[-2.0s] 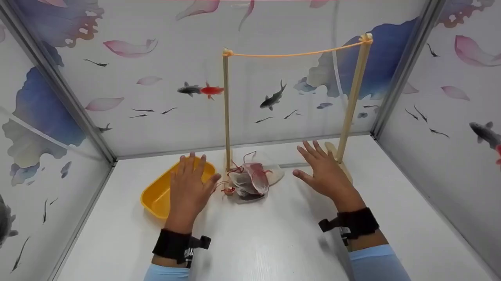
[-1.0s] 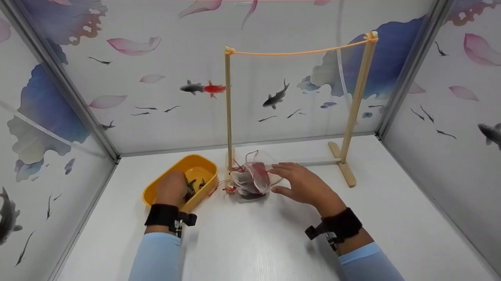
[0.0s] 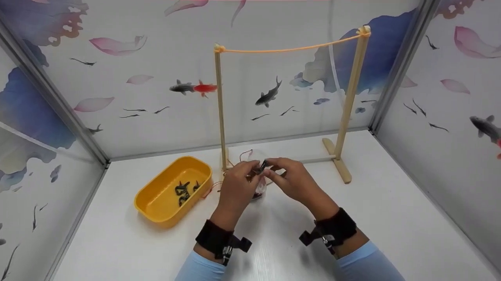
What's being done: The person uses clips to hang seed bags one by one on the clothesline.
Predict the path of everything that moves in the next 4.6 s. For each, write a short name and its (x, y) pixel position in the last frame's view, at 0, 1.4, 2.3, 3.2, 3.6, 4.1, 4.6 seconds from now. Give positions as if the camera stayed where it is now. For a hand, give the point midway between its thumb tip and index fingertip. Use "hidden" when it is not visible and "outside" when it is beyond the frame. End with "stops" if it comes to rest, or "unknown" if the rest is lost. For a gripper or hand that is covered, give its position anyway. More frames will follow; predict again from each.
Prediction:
mesh bag of red seeds: (261, 183) (254, 171) (241, 117) (246, 88) (249, 96) (245, 101) (245, 101)
dark green clip: (261, 166) (283, 156) (267, 83) (243, 57) (245, 66) stops
left hand: (265, 168) (260, 183) (238, 102) (240, 65) (240, 74) (223, 121) (189, 174)
right hand: (268, 167) (285, 156) (273, 78) (246, 46) (249, 56) (276, 82) (278, 150)

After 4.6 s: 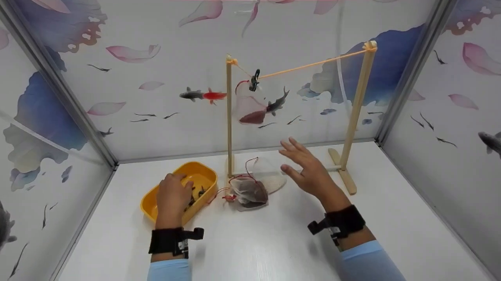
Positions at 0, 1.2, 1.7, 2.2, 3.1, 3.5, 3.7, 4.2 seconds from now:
dark green clip: hidden (187, 196) (194, 179) (251, 173) (267, 175) (272, 175) stops
left hand: (194, 179) (195, 206) (203, 186) (253, 182) (254, 187) (239, 188) (239, 188) (246, 180)
right hand: (283, 159) (259, 190) (265, 182) (274, 171) (274, 176) (280, 173) stops

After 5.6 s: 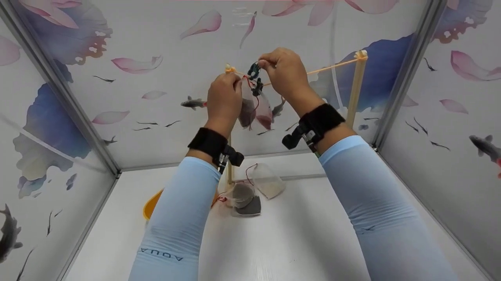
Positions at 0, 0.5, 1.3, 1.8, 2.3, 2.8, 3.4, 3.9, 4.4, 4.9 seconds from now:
mesh bag of brown seeds: (247, 111) (251, 117) (253, 125) stops
dark green clip: (254, 71) (256, 81) (257, 93) stops
dark green clip: hidden hidden hidden hidden hidden (188, 198) (212, 175) (253, 190) (256, 195) (263, 186)
left hand: (245, 83) (251, 94) (206, 177) (192, 207) (195, 211) (192, 210) (212, 182) (252, 192) (256, 197) (232, 202)
right hand: (261, 64) (257, 78) (287, 152) (259, 188) (253, 196) (256, 192) (264, 184) (262, 190) (261, 196) (270, 186)

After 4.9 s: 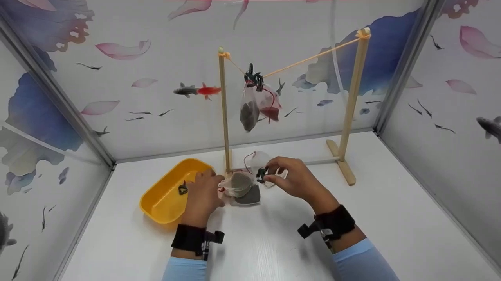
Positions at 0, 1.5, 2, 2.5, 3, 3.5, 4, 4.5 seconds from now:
mesh bag of gray-green seeds: (240, 183) (230, 149) (236, 103) (242, 96) (258, 109) (255, 116) stops
dark green clip: (261, 175) (271, 136) (254, 62) (246, 68) (262, 78) stops
left hand: (230, 192) (228, 128) (235, 78) (243, 71) (261, 83) (252, 115) (204, 171) (193, 192)
right hand: (268, 175) (281, 130) (265, 53) (252, 58) (262, 70) (277, 79) (284, 143) (246, 184)

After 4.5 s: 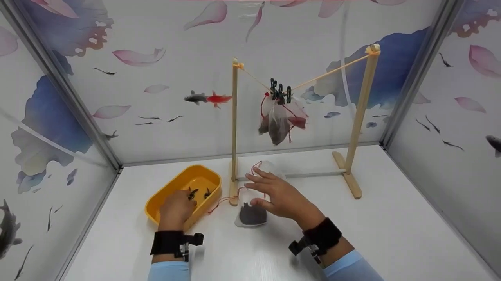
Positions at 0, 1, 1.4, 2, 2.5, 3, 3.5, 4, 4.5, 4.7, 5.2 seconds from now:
mesh bag of black seeds: (251, 211) (251, 211) (251, 211) (251, 211) (251, 211) (252, 216) (255, 220) (250, 200) (248, 153) (247, 132) (257, 118)
dark green clip: (191, 194) (197, 173) (253, 176) (267, 184) (272, 179) (273, 182) (273, 181) (278, 172) (282, 121) (275, 96) (270, 82)
left hand: (198, 199) (205, 181) (254, 185) (266, 193) (249, 201) (250, 208) (253, 204) (245, 179) (240, 130) (247, 108) (262, 92)
right hand: (252, 193) (264, 184) (272, 172) (271, 181) (279, 178) (280, 179) (280, 179) (285, 170) (292, 119) (285, 94) (277, 77)

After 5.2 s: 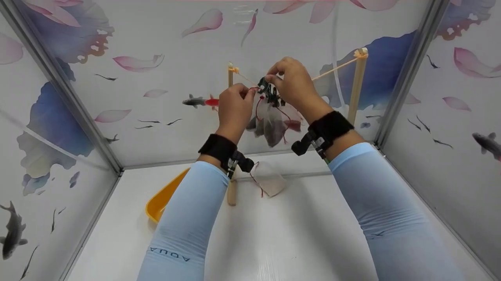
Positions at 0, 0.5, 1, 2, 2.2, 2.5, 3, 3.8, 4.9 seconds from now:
dark green clip: hidden hidden hidden (207, 193) (207, 194) (204, 198) (201, 202) (224, 172) (269, 171)
left hand: (257, 95) (265, 100) (237, 134) (207, 202) (207, 202) (201, 203) (205, 207) (231, 176) (258, 179)
right hand: (270, 80) (269, 87) (285, 98) (252, 191) (253, 191) (254, 190) (255, 187) (260, 179) (276, 168)

